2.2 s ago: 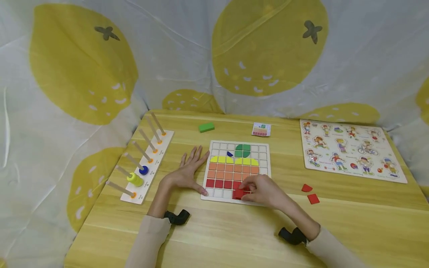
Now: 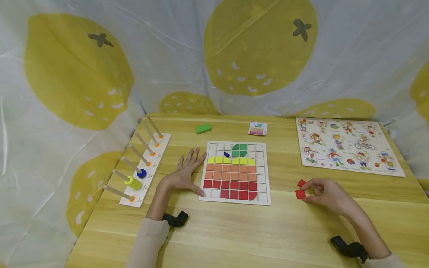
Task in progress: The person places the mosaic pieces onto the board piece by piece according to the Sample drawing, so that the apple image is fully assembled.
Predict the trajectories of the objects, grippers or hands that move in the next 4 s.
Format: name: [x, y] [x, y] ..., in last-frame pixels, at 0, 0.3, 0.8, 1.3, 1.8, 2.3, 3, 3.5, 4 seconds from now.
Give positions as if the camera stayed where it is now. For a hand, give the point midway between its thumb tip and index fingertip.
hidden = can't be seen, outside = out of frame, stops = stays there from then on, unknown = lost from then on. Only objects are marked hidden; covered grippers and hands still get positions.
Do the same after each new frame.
red square mosaic tile: [300, 194] [289, 186] [221, 192] [218, 191] stops
red quarter-circle mosaic tile: [301, 183] [301, 183] [301, 183] [301, 183] [301, 183] [301, 183] [302, 184] [298, 186] [290, 188]
right hand: [299, 196] [284, 189] [220, 195] [213, 194] [212, 195] [219, 191] [300, 183] [297, 188] [290, 189]

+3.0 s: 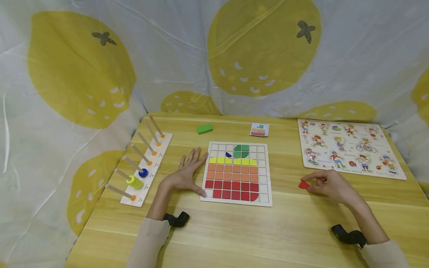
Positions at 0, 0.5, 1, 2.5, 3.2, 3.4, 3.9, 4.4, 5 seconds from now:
red quarter-circle mosaic tile: [304, 185] [300, 188] [292, 190] [211, 193] [208, 193] [208, 193] [209, 191] [209, 192] hidden
right hand: [301, 184] [298, 190] [291, 190] [207, 195] [203, 198] [203, 196] stops

